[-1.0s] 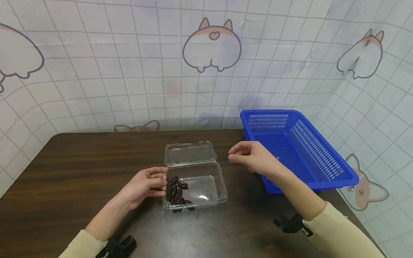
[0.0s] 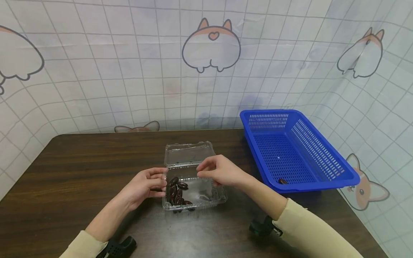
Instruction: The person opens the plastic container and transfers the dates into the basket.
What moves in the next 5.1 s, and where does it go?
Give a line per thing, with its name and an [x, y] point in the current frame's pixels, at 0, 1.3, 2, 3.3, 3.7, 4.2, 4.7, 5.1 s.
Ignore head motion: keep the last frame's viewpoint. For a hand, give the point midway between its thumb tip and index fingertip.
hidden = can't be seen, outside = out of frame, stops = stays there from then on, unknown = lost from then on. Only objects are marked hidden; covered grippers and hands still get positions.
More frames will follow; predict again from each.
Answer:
dark brown date: [183, 186] [182, 186] [183, 189] [184, 185] [185, 183] [189, 182] [195, 176] [200, 169]
right hand: [197, 172] [183, 183] [184, 186] [185, 183] [184, 180] [188, 179] [194, 174] [199, 167]

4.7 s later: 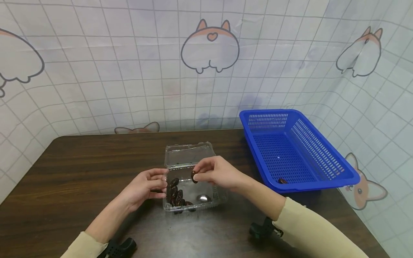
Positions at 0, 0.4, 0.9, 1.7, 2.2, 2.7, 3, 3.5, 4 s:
dark brown date: [194, 176] [199, 169] [207, 164] [226, 156] [244, 147] [259, 148] [266, 150] [274, 175] [274, 175]
right hand: [194, 174] [199, 167] [206, 163] [225, 155] [243, 146] [259, 144] [266, 146] [270, 149] [259, 147]

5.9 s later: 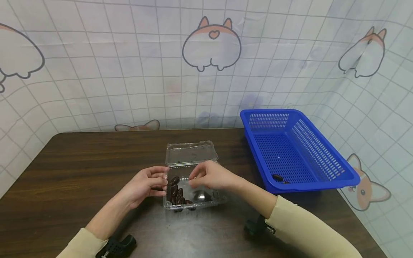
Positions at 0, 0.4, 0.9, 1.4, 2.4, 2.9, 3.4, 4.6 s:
dark brown date: hidden hidden [179, 196] [180, 197] [186, 183] [191, 180] [199, 170] [231, 151]
right hand: [190, 181] [182, 190] [180, 194] [181, 196] [185, 181] [189, 176] [199, 164] [231, 147]

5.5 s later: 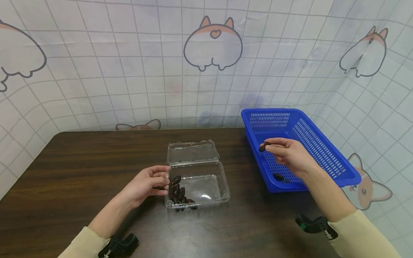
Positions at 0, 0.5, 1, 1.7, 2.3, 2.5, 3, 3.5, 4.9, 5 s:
dark brown date: [263, 147] [274, 153] [275, 155] hidden hidden hidden hidden hidden hidden hidden
right hand: [262, 144] [271, 150] [274, 151] [265, 147] [238, 148] [229, 151] [208, 167] [194, 181] [190, 199] [189, 199]

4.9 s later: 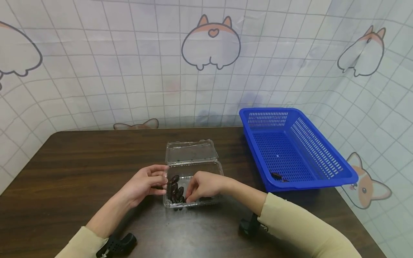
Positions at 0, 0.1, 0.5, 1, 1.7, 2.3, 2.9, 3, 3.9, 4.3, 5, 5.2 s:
dark brown date: [188, 200] [188, 200] [187, 199] [187, 199] [185, 198] [187, 191] [191, 185] [192, 184] [205, 171] [219, 163] [243, 157] [251, 155]
right hand: [188, 198] [187, 199] [188, 198] [190, 198] [187, 197] [187, 190] [191, 183] [192, 182] [205, 169] [218, 161] [242, 155] [248, 152]

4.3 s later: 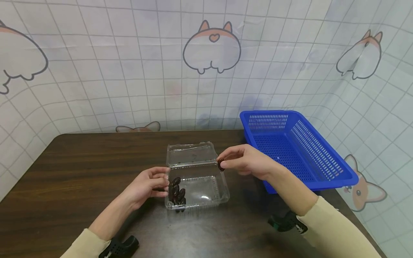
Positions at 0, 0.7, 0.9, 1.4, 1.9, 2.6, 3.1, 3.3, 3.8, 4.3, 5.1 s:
dark brown date: [221, 165] [244, 159] [252, 157] [263, 156] [272, 156] [275, 162] hidden hidden hidden hidden hidden
right hand: [219, 162] [243, 156] [249, 153] [260, 153] [269, 153] [273, 160] [264, 159] [256, 156] [227, 162] [204, 176] [185, 188]

